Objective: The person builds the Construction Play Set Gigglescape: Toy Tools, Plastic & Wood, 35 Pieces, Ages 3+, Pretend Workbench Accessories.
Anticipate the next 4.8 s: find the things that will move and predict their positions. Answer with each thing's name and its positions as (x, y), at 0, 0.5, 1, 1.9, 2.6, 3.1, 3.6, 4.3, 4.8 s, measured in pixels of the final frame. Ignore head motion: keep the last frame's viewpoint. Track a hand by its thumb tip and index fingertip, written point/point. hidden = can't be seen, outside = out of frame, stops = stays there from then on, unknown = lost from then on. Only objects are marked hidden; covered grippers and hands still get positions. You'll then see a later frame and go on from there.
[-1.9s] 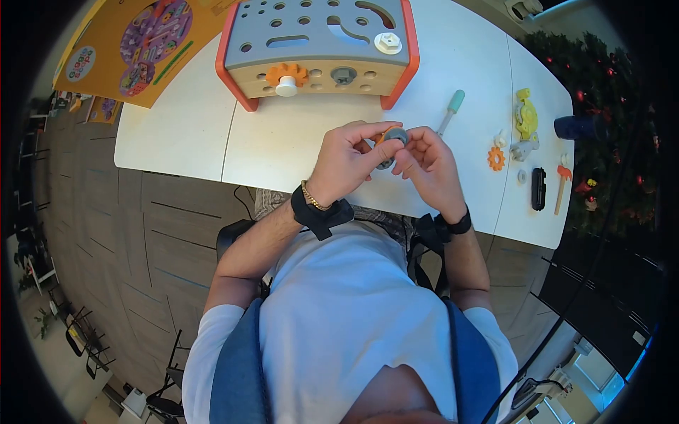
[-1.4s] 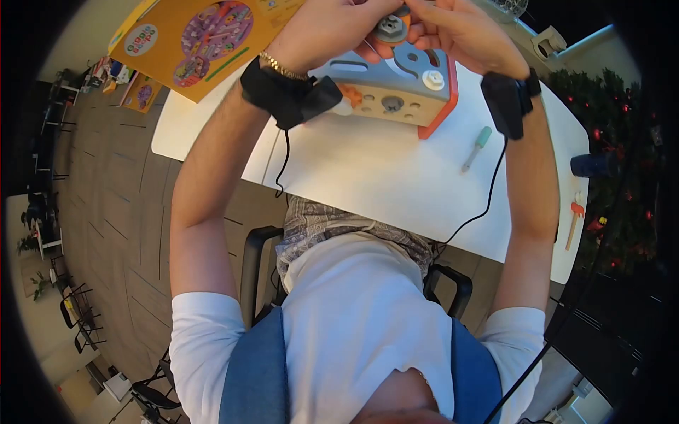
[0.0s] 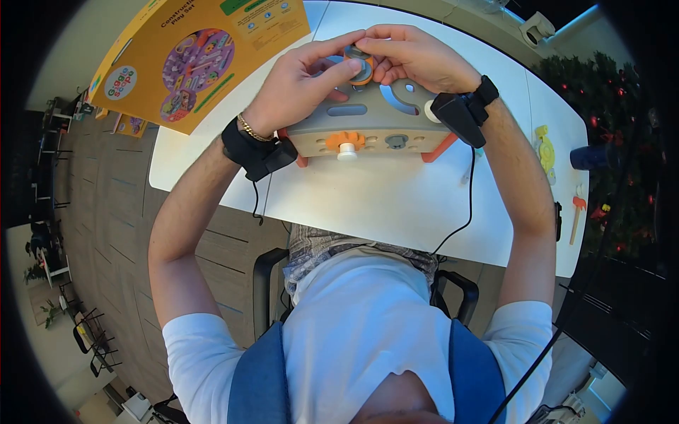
orange plate with two grey bolts: (358, 64) (365, 66) (361, 64) (372, 76) (376, 64) (363, 60) (354, 57) stops
green-handled toy screwdriver: (470, 166) (470, 166) (470, 166) (470, 166) (470, 166) (495, 42) (351, 9) (351, 5) (340, 3)
left hand: (355, 66)/(361, 37) (364, 70)/(368, 40) (367, 67)/(367, 37) (362, 71)/(366, 37) (368, 74)/(366, 34) (366, 78)/(367, 36) (370, 78)/(363, 37) (375, 82)/(371, 41) (374, 82)/(362, 35)
right hand: (361, 40)/(352, 48) (408, 82)/(405, 68) (372, 86)/(371, 80) (366, 84)/(369, 63) (493, 145)/(512, 155) (522, 28)/(516, 20) outside outside outside

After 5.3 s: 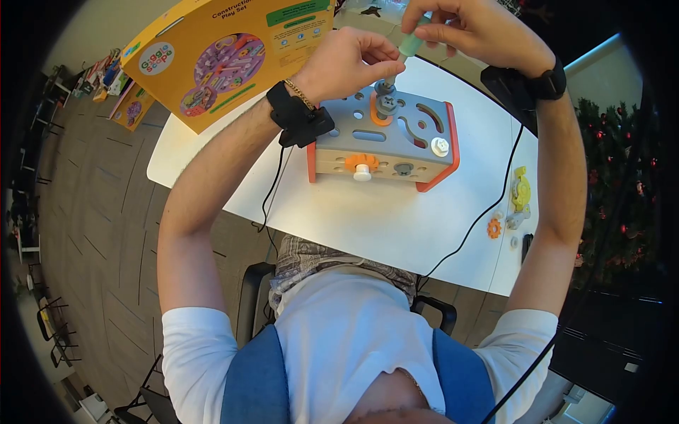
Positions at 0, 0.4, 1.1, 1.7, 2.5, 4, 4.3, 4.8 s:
green-handled toy screwdriver: (406, 51) (408, 54) (403, 56) (409, 60) (406, 59) (409, 65) stops
left hand: (403, 71)/(395, 57) (408, 71)/(395, 66) (404, 71)/(400, 64) (406, 75)/(402, 70) (403, 79)/(400, 71) (407, 88)/(399, 70) (408, 87)/(394, 73) (406, 88)/(400, 73)
right hand: (410, 31)/(418, 23) (413, 35)/(420, 29) (414, 40)/(426, 23) (417, 56)/(424, 47) (405, 53)/(413, 37) (439, 55)/(410, 49) (439, 48)/(406, 41) (437, 60)/(416, 45)

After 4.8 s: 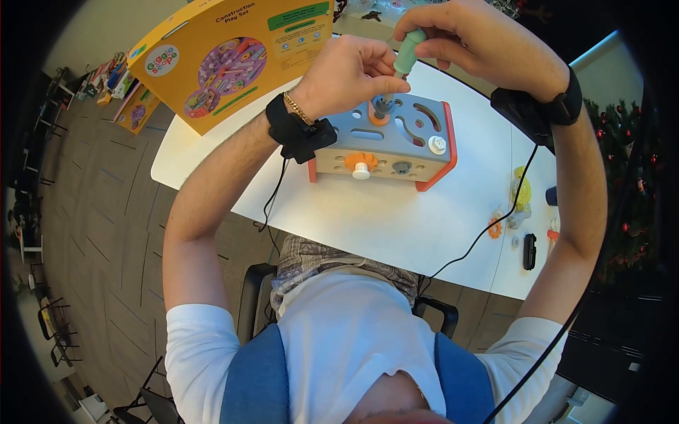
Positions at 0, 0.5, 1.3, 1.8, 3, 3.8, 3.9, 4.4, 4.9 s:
green-handled toy screwdriver: (403, 64) (404, 65) (405, 70) (406, 70) (406, 78) (399, 80) (398, 81) (399, 78) (406, 77)
left hand: (402, 86)/(396, 73) (399, 87)/(395, 78) (401, 92)/(399, 78) (406, 85)/(399, 73) (408, 91)/(406, 75) (408, 96)/(406, 67) (408, 99)/(407, 66) (406, 101)/(407, 59) (402, 96)/(408, 54)
right hand: (428, 56)/(408, 44) (422, 56)/(412, 42) (427, 65)/(414, 48) (408, 49)/(421, 34) (416, 50)/(436, 44) (409, 74)/(424, 67) (401, 64)/(413, 54) (408, 80)/(405, 55) (408, 71)/(405, 59)

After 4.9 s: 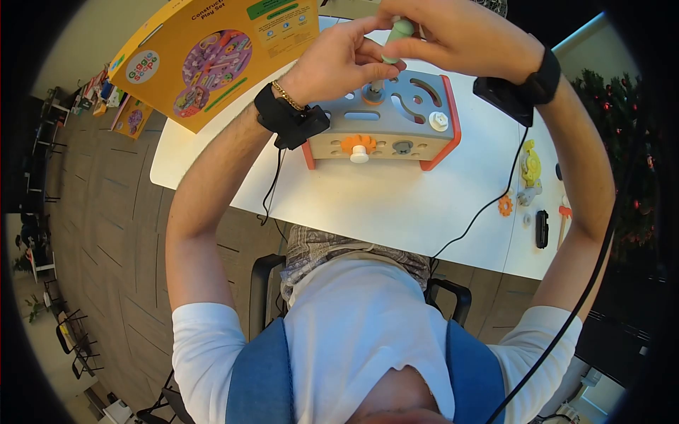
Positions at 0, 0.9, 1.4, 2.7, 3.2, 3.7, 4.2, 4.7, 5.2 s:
toy workbench with grey top and red ends: (380, 114) (379, 112) (379, 117) (366, 124) (374, 117) (378, 115) (382, 112) (398, 114) (391, 126)
green-handled toy screwdriver: (393, 50) (489, 137) (488, 145) stops
yellow and grey toy saw: (529, 171) (529, 171) (532, 160) (344, 35) (326, 61) (312, 81) (464, 92) stops
left hand: (394, 72)/(396, 26) (326, 104)/(309, 58) (322, 108)/(302, 67) (335, 64)/(337, 27) (314, 73)/(313, 36) (322, 95)/(318, 55) (299, 95)/(300, 77) (327, 161)/(319, 140) (347, 167)/(344, 152)
right hand: (395, 44)/(391, 31) (497, 145)/(503, 144) (523, 163)/(537, 167) (349, 40)/(337, 4) (419, 155)/(416, 119) (422, 152)/(420, 122) (384, 194)/(422, 141) (396, 199)/(430, 148) (451, 181)/(466, 146)

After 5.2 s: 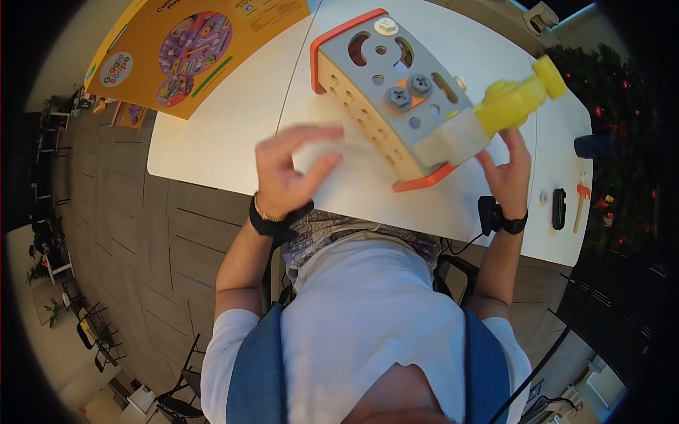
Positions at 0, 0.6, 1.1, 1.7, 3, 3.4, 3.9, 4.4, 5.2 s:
toy workbench with grey top and red ends: (393, 95) (387, 81) (386, 83) (386, 83) (386, 77) (385, 74) (387, 66) (367, 44) (356, 37)
orange toy gear: (522, 182) (522, 182) (522, 182) (404, 187) (371, 122) (368, 107) (366, 99) (319, 54) (298, 70)
white toy bolt: (525, 163) (525, 163) (494, 165) (428, 171) (372, 136) (367, 122) (343, 87) (317, 52) (290, 70)
small grey toy nut: (543, 196) (543, 196) (543, 196) (543, 196) (543, 196) (543, 196) (532, 192) (518, 188) hidden
left hand: (338, 149)/(334, 131) (311, 114)/(296, 88) (377, 186)/(376, 184) (399, 190)/(399, 185) (352, 116)/(358, 71) (353, 120)/(359, 77) (355, 93)/(384, 64) (345, 71)/(321, 13) (335, 81)/(275, 26)
right hand: (462, 158)/(480, 118) (467, 135)/(470, 109) (548, 169)/(548, 163) (408, 203)/(422, 171) (366, 146)/(382, 119) (360, 130)/(401, 136) (539, 187)/(550, 183) (511, 188)/(515, 178) (332, 63)/(334, 45)

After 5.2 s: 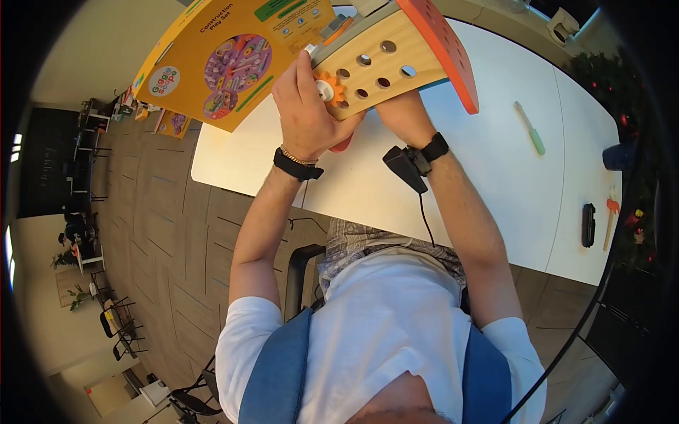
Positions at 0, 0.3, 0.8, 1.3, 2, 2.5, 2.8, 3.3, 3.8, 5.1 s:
toy workbench with grey top and red ends: (382, 58) (368, 53) (376, 67) (380, 74) (380, 77) (378, 70) (377, 66) (377, 65) (385, 86) (409, 119)
green-handled toy screwdriver: (530, 129) (530, 129) (530, 129) (530, 129) (530, 129) (530, 129) (530, 129) (530, 129) (530, 129) (517, 108)
orange toy gear: (331, 90) (319, 89) (325, 99) (335, 103) (338, 107) (328, 105) (326, 103) (327, 103) (342, 117) (363, 144)
white toy bolt: (324, 90) (311, 90) (318, 100) (328, 104) (331, 108) (322, 107) (319, 105) (320, 105) (335, 119) (355, 146)
left hand: (365, 100)/(308, 51) (356, 99)/(293, 54) (358, 108)/(300, 59) (359, 114)/(316, 64) (361, 117)/(318, 68) (355, 115)/(309, 67) (355, 113)/(305, 67) (357, 113)/(304, 66) (365, 125)/(322, 76) (376, 141)/(359, 100)
right hand: (362, 84)/(363, 66) (342, 77)/(341, 59) (349, 93)/(348, 72) (352, 114)/(344, 97) (359, 111)/(354, 98) (348, 109)/(346, 89) (344, 102)/(343, 82) (348, 100)/(344, 82) (369, 107)/(365, 88) (496, 144)/(478, 120)

